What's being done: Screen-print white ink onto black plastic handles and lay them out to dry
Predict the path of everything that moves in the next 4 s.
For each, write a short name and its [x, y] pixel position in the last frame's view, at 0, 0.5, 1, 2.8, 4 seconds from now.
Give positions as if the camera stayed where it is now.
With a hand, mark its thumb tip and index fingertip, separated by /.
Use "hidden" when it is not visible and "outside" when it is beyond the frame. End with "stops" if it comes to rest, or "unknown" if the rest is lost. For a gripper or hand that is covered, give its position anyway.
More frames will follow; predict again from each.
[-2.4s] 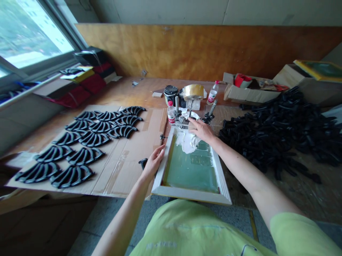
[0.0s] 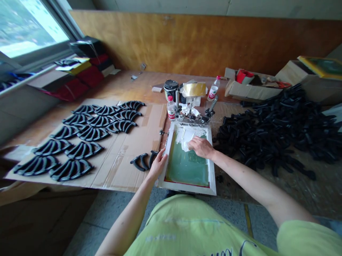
screen-printing frame with green mesh: [188, 158] [189, 158] [202, 121] [193, 155] [189, 159]
small wooden squeegee: [189, 141] [189, 138] hidden [198, 119] [191, 126]
left hand: [168, 155]/[166, 149] [167, 154]/[165, 149] [156, 119]/[164, 118] [158, 138]/[166, 138] [165, 150]/[164, 146]
right hand: [194, 144]/[191, 145] [190, 142]/[186, 138] [208, 135]/[208, 131] unknown

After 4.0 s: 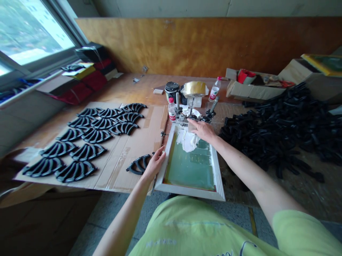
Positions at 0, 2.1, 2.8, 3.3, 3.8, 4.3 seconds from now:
screen-printing frame with green mesh: [190, 161] [194, 156] [190, 159] [191, 161] [203, 129] [206, 124]
small wooden squeegee: [192, 127] [195, 121] [190, 142] [192, 128] [193, 113] [193, 113]
curved black plastic handle: hidden hidden hidden hidden [195, 146] [150, 175]
left hand: [166, 152]/[165, 147] [159, 137]/[167, 139] [169, 156]/[168, 152] [167, 153]/[167, 148] [159, 121]/[164, 121] [144, 174]/[152, 177]

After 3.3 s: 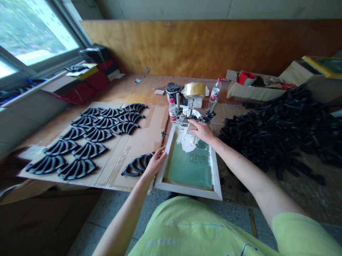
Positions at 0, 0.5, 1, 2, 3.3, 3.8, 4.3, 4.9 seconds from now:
screen-printing frame with green mesh: [190, 161] [201, 128] [209, 122] stops
small wooden squeegee: [191, 129] [193, 114] stops
crumpled white tissue: hidden hidden hidden hidden hidden hidden [219, 111] [193, 157]
curved black plastic handle: hidden [195, 146] [150, 174] [149, 157] hidden hidden hidden hidden
nested row of black plastic handles: [138, 166] [138, 166] [138, 166] [128, 165] [138, 162] stops
left hand: [167, 152]/[167, 148] [159, 120]/[164, 121] [144, 173]/[152, 176] [124, 176]/[126, 180] [178, 169]/[178, 170] unknown
right hand: [192, 132]/[189, 123] [204, 145]/[203, 142] [158, 176]/[156, 172] [148, 163]/[149, 159] [222, 132]/[218, 132] unknown

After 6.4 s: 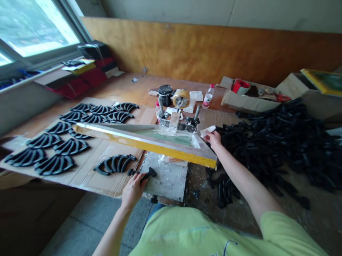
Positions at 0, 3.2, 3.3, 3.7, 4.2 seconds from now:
flat white tissue sheet: hidden [214, 120] [219, 124] [208, 168] [199, 163]
curved black plastic handle: [148, 175] hidden [206, 151] [205, 152] [193, 176]
right hand: [206, 131]/[208, 132] [217, 117]/[215, 118] [221, 123]/[219, 123] [213, 177]/[206, 175] [208, 174]/[203, 170]

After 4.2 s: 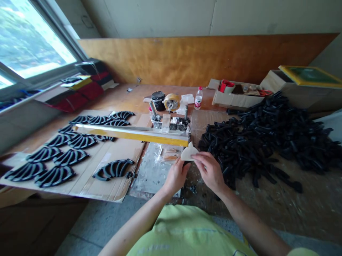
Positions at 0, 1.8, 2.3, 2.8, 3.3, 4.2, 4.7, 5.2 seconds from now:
clear bottle with red cap: hidden [130, 155] [168, 177] [160, 173] [147, 166] [141, 122] [146, 119] [150, 115]
flat white tissue sheet: [190, 152] [185, 176] [186, 181] [180, 175] [172, 170] [174, 185] [182, 184] [170, 175]
curved black plastic handle: [184, 162] [157, 175] stops
left hand: [188, 164]/[190, 158] [130, 163]/[132, 155] [159, 180]/[164, 170] [152, 183]/[154, 168] [140, 173]/[145, 163] [140, 126]/[141, 122] unknown
right hand: [198, 160]/[194, 158] [186, 174]/[188, 171] [189, 180]/[187, 178] [185, 174]/[182, 170] [172, 166]/[171, 164] [172, 176]/[176, 174] [177, 179]/[180, 179] [167, 181]/[161, 172]

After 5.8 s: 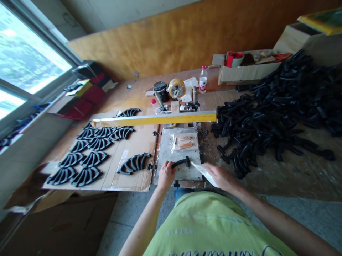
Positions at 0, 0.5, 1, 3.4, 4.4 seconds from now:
screen-printing frame with green mesh: [160, 119] [160, 119] [160, 119] [143, 151] [163, 154]
small wooden squeegee: [175, 108] [175, 108] [175, 108] [175, 108] [174, 139]
flat white tissue sheet: [205, 174] [205, 106] [206, 109] hidden hidden
curved black plastic handle: [181, 162] [182, 161] [208, 147] hidden hidden
left hand: [174, 168]/[175, 165] [176, 165]/[176, 165] [202, 154]/[201, 158] [139, 140]/[149, 141] [156, 153]/[158, 149]
right hand: [206, 170]/[201, 167] [208, 103]/[207, 104] [229, 111]/[227, 110] unknown

